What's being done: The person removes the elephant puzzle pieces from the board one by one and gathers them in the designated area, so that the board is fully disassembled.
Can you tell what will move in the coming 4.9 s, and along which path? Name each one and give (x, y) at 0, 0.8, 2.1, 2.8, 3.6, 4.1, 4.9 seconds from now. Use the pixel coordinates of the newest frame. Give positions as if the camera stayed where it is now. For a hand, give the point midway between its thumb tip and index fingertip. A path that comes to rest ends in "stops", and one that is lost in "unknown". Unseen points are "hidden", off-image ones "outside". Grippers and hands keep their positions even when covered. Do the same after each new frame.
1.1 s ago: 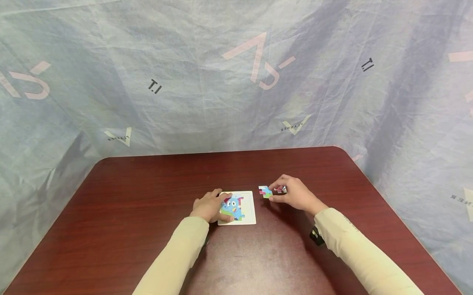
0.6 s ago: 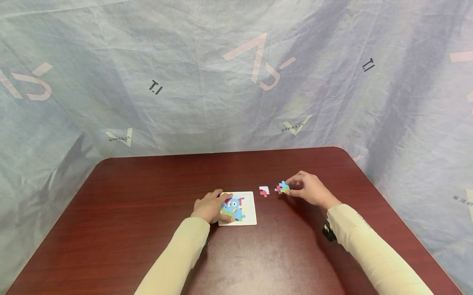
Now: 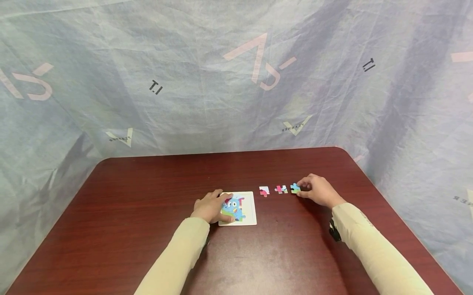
right hand: (301, 190) (302, 191) (289, 186) (270, 193) (250, 198) (246, 202) (243, 203)

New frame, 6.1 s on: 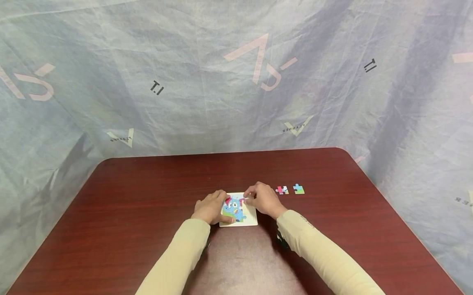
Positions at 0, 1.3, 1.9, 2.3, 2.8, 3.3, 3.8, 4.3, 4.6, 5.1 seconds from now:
pale blue puzzle piece with pink tabs: (238, 200) (240, 201) (242, 201) (248, 199) (261, 197) (268, 203) (269, 205) stops
right hand: (247, 201) (245, 204) (248, 203) (253, 199) (267, 199) (273, 204) (275, 205) (274, 205) (275, 203) (274, 199)

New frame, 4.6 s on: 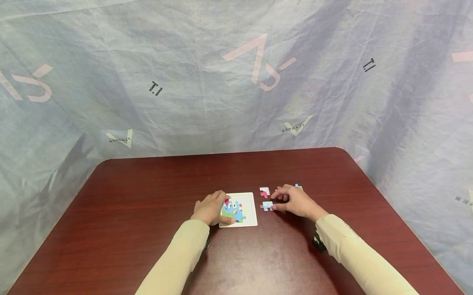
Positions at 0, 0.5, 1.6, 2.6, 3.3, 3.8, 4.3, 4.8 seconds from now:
right hand: (275, 204) (274, 199) (256, 199) (242, 208) stops

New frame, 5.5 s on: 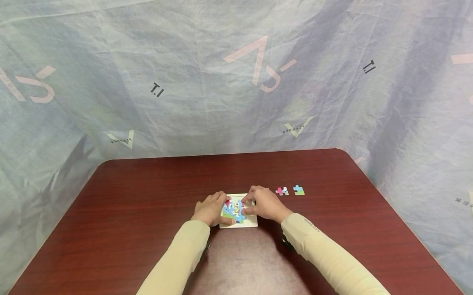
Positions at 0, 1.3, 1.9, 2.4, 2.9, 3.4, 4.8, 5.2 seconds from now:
puzzle piece with elephant eye: (239, 206) (262, 198) (280, 197) (287, 204) (287, 207) (288, 207) hidden (288, 208)
right hand: (245, 209) (266, 200) (285, 198) (292, 205) (292, 207) (292, 205) (261, 206) (251, 213)

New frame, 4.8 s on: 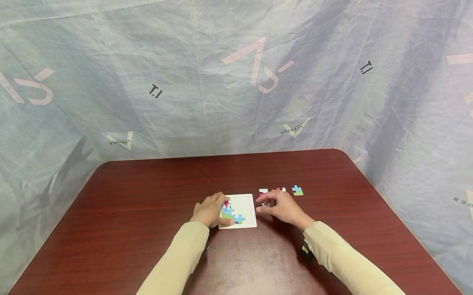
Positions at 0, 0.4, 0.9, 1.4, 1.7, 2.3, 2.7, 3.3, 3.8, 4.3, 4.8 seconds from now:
blue and green puzzle piece with side tabs: (238, 220) (238, 220) (237, 219) (238, 219) (238, 219) (240, 214) (241, 214) (244, 210) (250, 206) (263, 201) (278, 199)
right hand: (260, 207) (249, 213) (242, 220) (243, 220) (243, 220) (245, 215) (246, 216) (249, 212) (256, 208) (269, 202) (284, 199)

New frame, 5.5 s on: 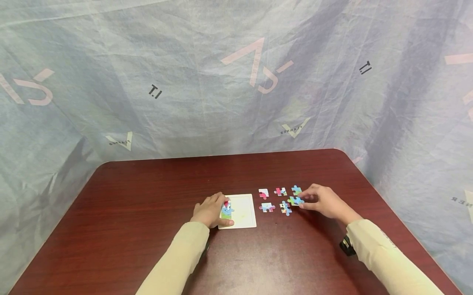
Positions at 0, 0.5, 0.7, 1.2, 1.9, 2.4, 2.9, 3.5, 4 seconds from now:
blue and green puzzle piece with side tabs: (296, 201) (303, 206) stops
right hand: (302, 202) (308, 208) (309, 209) (308, 206) (291, 201) (270, 207) (259, 215) (255, 219) (255, 219)

